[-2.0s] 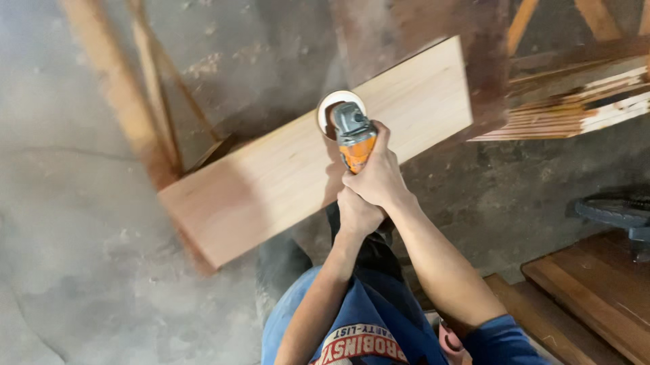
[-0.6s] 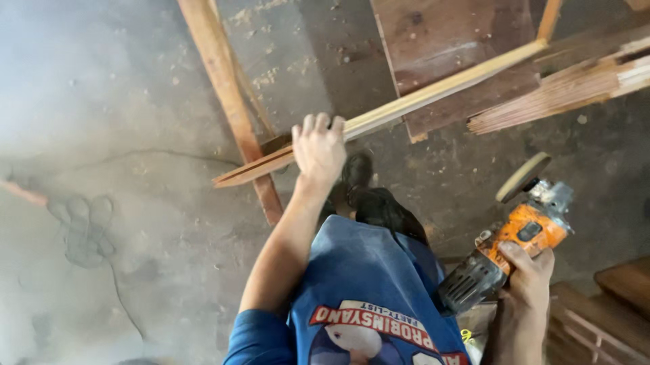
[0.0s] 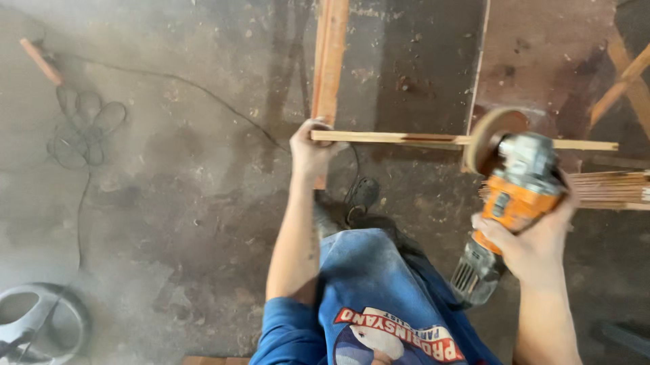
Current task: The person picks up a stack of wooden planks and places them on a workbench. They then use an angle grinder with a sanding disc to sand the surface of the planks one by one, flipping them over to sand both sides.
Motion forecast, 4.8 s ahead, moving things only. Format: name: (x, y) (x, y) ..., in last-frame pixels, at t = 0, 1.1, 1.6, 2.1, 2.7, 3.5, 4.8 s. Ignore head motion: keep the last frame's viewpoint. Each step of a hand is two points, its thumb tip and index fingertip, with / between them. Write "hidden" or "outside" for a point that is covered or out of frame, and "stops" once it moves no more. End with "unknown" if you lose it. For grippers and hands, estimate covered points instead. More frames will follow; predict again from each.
orange angle grinder with sanding disc: (510, 206) (406, 180) (509, 188) (624, 194) (621, 231) (524, 284) (461, 167)
pale wooden plank: (462, 140) (435, 132) (449, 137) (455, 139) (484, 129) (443, 102) (465, 119)
left hand: (348, 140)/(330, 124) (339, 140)/(330, 133) (335, 137)/(325, 128) (337, 141)/(337, 146) (397, 137)/(386, 109) (397, 136)/(421, 109) (353, 117)/(347, 98)
right hand: (481, 219)/(548, 171) (389, 202)/(431, 152) (489, 203)/(539, 165) (599, 207)/outside (600, 228)/(641, 226) (513, 288)/(512, 273) (428, 185)/(461, 152)

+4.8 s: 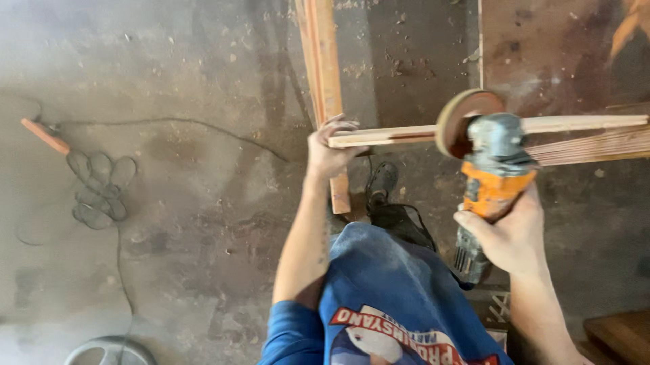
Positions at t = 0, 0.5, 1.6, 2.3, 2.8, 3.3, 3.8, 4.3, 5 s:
orange angle grinder with sanding disc: (492, 190) (385, 181) (593, 169) outside (642, 218) (568, 220) (525, 165) (350, 148) (435, 141)
pale wooden plank: (482, 130) (456, 131) (465, 127) (464, 126) (469, 106) (439, 128) stops
left hand: (364, 146)/(354, 129) (359, 138)/(357, 127) (350, 137)/(343, 133) (359, 139)/(344, 126) (483, 85)/(446, 85) (432, 94)/(408, 105) (448, 159)/(436, 139) (384, 181)/(357, 167) (467, 174)/(436, 161)
right hand: (461, 213)/(488, 174) (376, 211)/(403, 172) (566, 187)/(608, 168) outside (627, 222)/(628, 208) (567, 233)/(557, 214) (507, 179)/(516, 155) (342, 165)/(357, 141) (426, 154)/(442, 134)

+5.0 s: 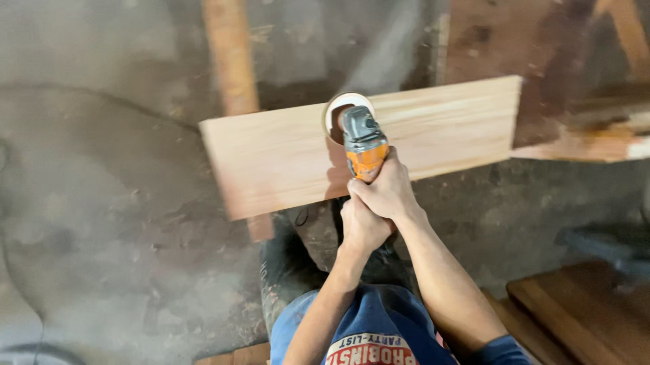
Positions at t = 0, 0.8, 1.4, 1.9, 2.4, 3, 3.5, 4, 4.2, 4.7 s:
orange angle grinder with sanding disc: (367, 161) (516, 129) (467, 137) (337, 170) (257, 196) (396, 174) (505, 158) (475, 156) (420, 169) (292, 206)
left hand: (401, 207)/(368, 185) (524, 180)/(498, 150) (476, 185)/(450, 155) (359, 218)/(327, 191) (293, 238)/(266, 217) (416, 221)/(388, 194) (508, 205)/(483, 178) (477, 203)/(454, 175) (434, 217)/(404, 188) (321, 256)/(290, 230)
right hand: (354, 180)/(376, 152) (500, 142)/(521, 123) (447, 150)/(469, 128) (315, 191)/(335, 159) (243, 221)/(265, 186) (378, 193)/(403, 166) (485, 170)/(502, 152) (456, 170)/(473, 156) (400, 186)/(422, 161) (276, 231)/(297, 199)

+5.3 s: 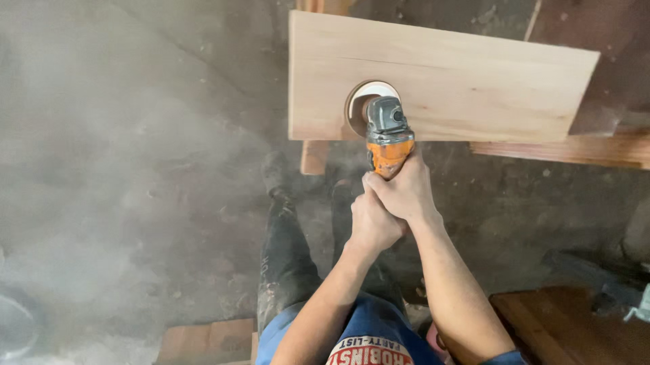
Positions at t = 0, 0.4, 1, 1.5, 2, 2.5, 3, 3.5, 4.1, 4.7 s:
orange angle grinder with sanding disc: (390, 155) (487, 159) (576, 158) (454, 154) (341, 168) (395, 184) (505, 170) (569, 166) (581, 140) (554, 134)
left hand: (415, 209)/(381, 179) (500, 209)/(471, 180) (555, 204)/(538, 172) (458, 204)/(434, 174) (370, 220)/(336, 192) (421, 232)/(391, 205) (514, 219)/(488, 191) (556, 212)/(541, 184) (569, 192)/(558, 172) (564, 186)/(553, 165)
right hand: (370, 174)/(398, 143) (471, 171)/(494, 155) (553, 163)/(560, 161) (434, 168)/(458, 144) (321, 190)/(348, 155) (377, 202)/(404, 170) (489, 183)/(513, 166) (552, 174)/(556, 169) (569, 152)/(585, 137) (549, 148)/(567, 133)

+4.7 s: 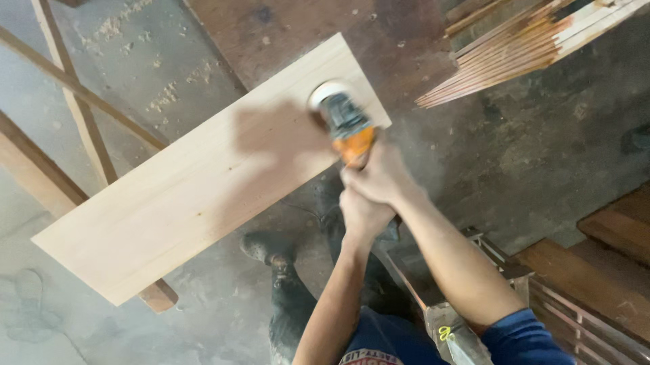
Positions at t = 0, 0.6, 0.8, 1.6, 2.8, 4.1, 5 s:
orange angle grinder with sanding disc: (354, 145) (356, 179) (401, 164) (180, 302) (356, 207) (155, 318) (371, 185)
left hand: (401, 189)/(382, 170) (399, 216)/(386, 199) (412, 221)/(383, 191) (224, 337)/(200, 317) (383, 258)/(351, 228) (202, 341)/(185, 324) (386, 242)/(357, 206)
right hand: (351, 168)/(371, 133) (350, 200)/(362, 173) (376, 185)/(398, 161) (171, 329)/(181, 289) (335, 227)/(349, 199) (145, 343)/(158, 300) (353, 203)/(376, 175)

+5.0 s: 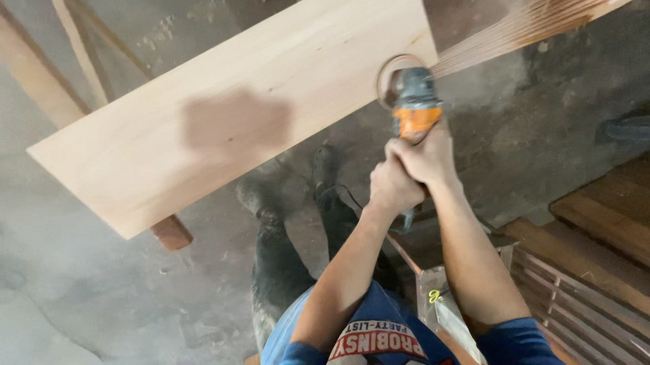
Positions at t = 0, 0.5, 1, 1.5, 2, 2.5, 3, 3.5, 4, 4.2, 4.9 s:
orange angle grinder with sanding disc: (416, 122) (345, 146) (157, 226) (262, 157) (403, 56) (208, 140) (123, 194) (327, 83) (494, 20) (515, 56) (495, 39)
pale wooden plank: (249, 109) (249, 109) (249, 109) (249, 109) (249, 109) (249, 109) (249, 109) (249, 109) (249, 109) (273, 98) (289, 123)
left hand: (427, 181)/(396, 146) (362, 203)/(335, 174) (209, 257)/(185, 242) (303, 201)/(271, 182) (399, 136)/(373, 106) (246, 193)/(215, 171) (190, 212)/(168, 198) (375, 126)/(339, 110) (465, 96)/(431, 52) (271, 108)/(211, 105) (115, 168)/(131, 188)
right hand: (395, 141)/(422, 112) (323, 167)/(346, 140) (150, 253)/(166, 211) (245, 183)/(270, 145) (366, 84)/(380, 66) (192, 169)/(213, 126) (120, 217)/(135, 176) (314, 104)/(338, 69) (459, 39)/(492, 14) (485, 76)/(501, 57) (469, 49)/(484, 32)

